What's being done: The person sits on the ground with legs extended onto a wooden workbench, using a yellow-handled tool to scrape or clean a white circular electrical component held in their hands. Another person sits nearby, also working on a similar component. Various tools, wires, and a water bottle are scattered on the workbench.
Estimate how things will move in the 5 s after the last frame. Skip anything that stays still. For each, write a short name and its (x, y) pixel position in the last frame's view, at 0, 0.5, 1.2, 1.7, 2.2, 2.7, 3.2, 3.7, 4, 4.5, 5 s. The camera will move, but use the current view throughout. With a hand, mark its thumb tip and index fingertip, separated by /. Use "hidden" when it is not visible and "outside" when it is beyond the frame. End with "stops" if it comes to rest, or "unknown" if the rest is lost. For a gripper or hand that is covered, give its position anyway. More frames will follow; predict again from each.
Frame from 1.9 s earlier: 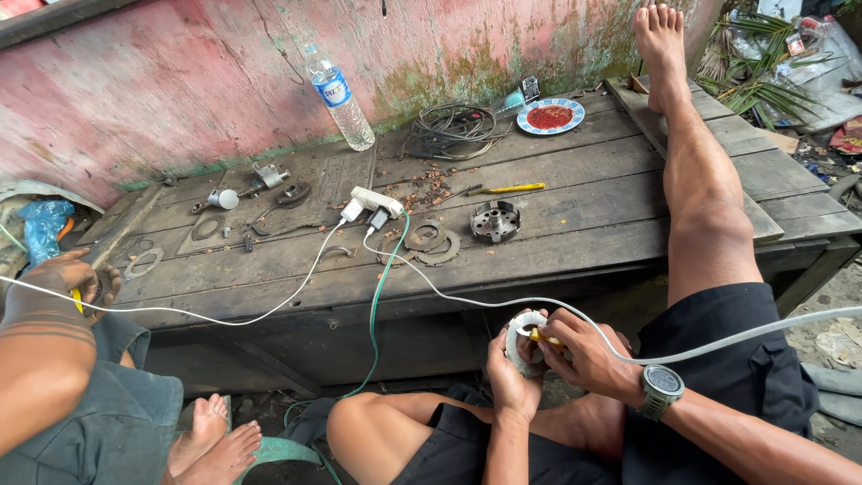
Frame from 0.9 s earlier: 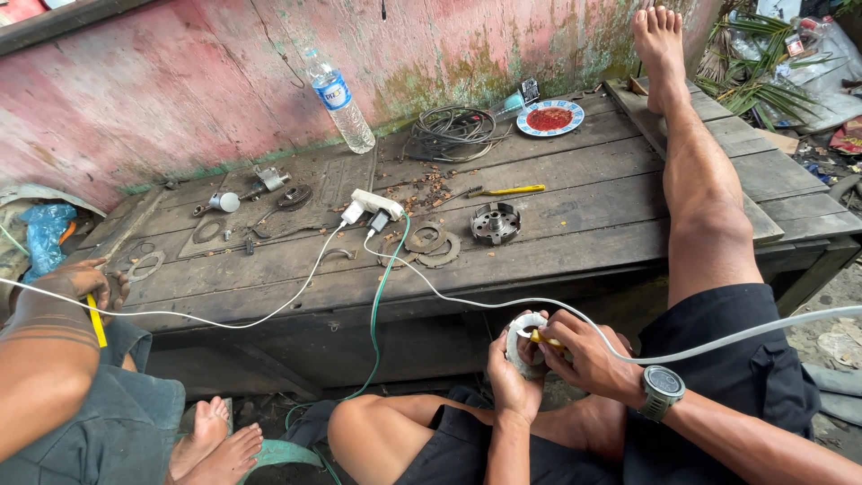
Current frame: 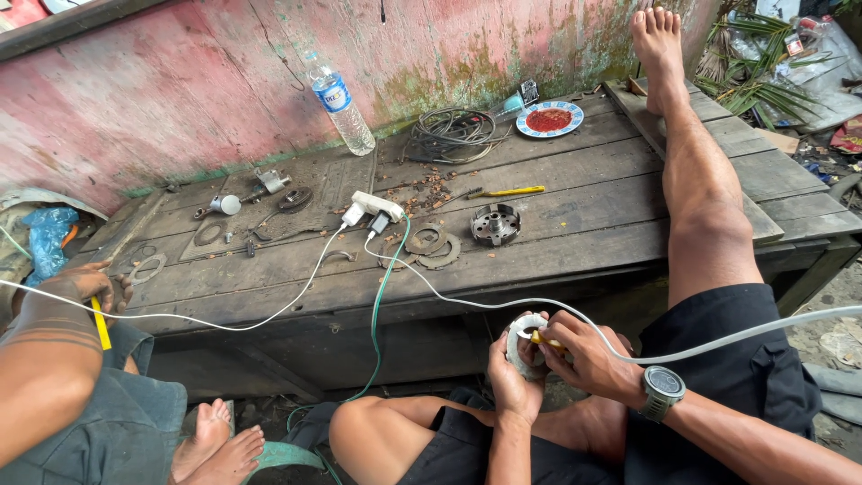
left hand: (506, 333)/(530, 315) (506, 333)/(531, 314) (506, 334)/(529, 314) (509, 327)/(526, 311) (505, 323)/(521, 319) (504, 335)/(515, 334) (512, 316)/(530, 318) (508, 325)/(527, 316) (509, 332)/(524, 324) (508, 333)/(532, 313) (507, 331)/(533, 313)
right hand: (542, 350)/(544, 346) (543, 349)/(543, 345) (542, 348)/(544, 343) (546, 352)/(552, 345) (548, 338)/(553, 335) (541, 352)/(547, 351) (543, 347)/(547, 346) (551, 334)/(556, 333) (550, 338)/(554, 337) (545, 347)/(548, 339) (537, 356)/(538, 349)

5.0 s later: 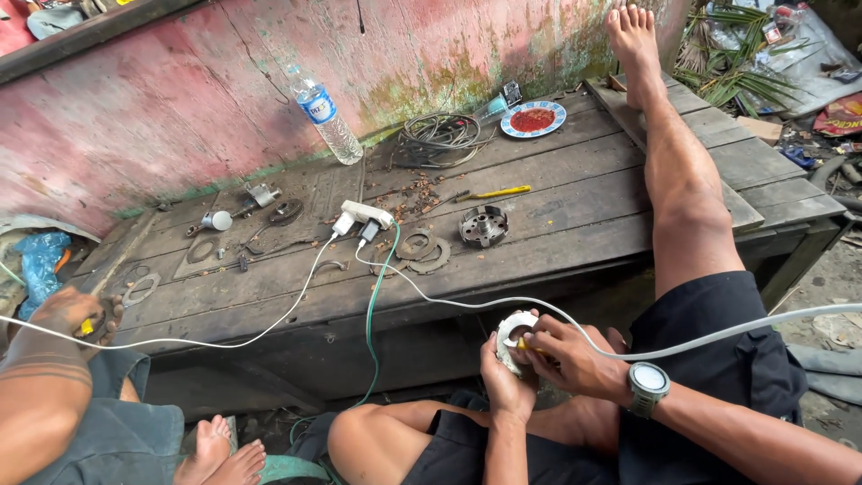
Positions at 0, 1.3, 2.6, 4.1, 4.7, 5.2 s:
yellow-handled utility knife: (523, 345) (532, 330) (523, 341) (526, 338) (532, 329) (523, 338)
left hand: (497, 333)/(523, 314) (496, 335)/(520, 316) (494, 334)/(520, 313) (494, 334)/(516, 312) (500, 321)/(520, 315) (497, 327)/(515, 330)
right hand: (527, 356)/(528, 350) (532, 342)/(533, 333) (529, 353)/(530, 347) (531, 350)/(531, 341) (538, 339)/(538, 333) (530, 347)/(535, 346)

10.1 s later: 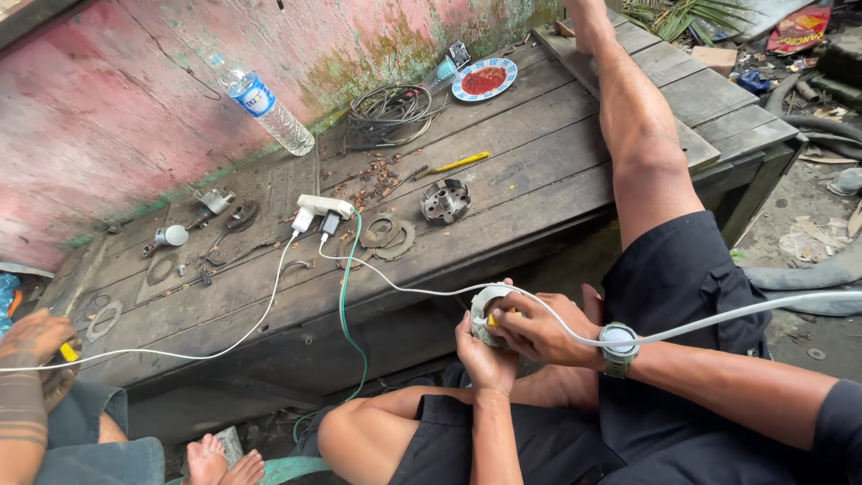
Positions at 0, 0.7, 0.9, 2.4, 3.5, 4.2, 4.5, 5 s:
yellow-handled utility knife: (493, 321) (494, 314) (496, 301) (495, 318) (495, 310) (494, 308) (499, 300) (506, 297)
left hand: (467, 302)/(492, 291) (463, 301)/(485, 288) (464, 303)/(484, 289) (469, 318)/(485, 304) (468, 307)/(486, 308) (469, 317)/(487, 307) (473, 314)/(491, 300) (470, 304)/(490, 294)
right hand: (501, 329)/(505, 325) (503, 324)/(510, 322) (505, 313)/(519, 315) (499, 327)/(512, 329) (503, 320)/(506, 314) (504, 319)/(506, 315) (506, 312)/(513, 308) (506, 305)/(506, 299)

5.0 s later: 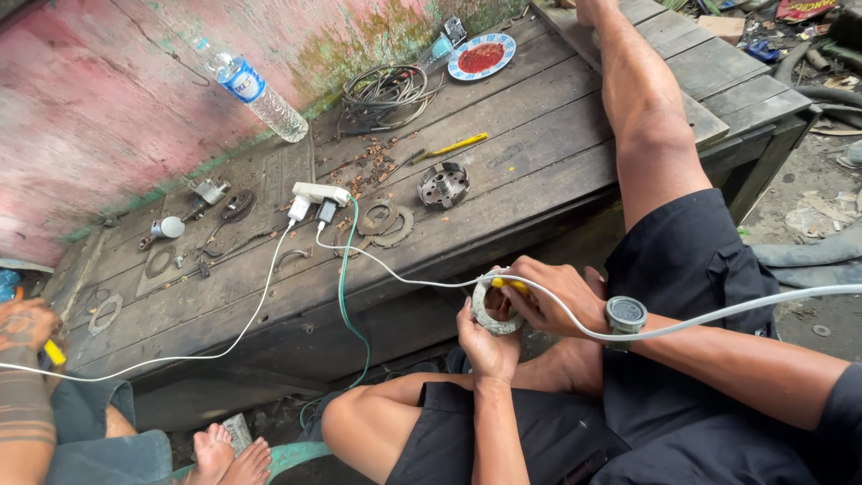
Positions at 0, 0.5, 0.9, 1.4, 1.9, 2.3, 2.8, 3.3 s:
right hand: (507, 292)/(507, 286) (506, 285)/(507, 279) (504, 298)/(509, 295) (509, 285)/(523, 284) (503, 289)/(520, 287) (506, 287)/(524, 276) (501, 295)/(525, 290) (502, 285)/(525, 287)

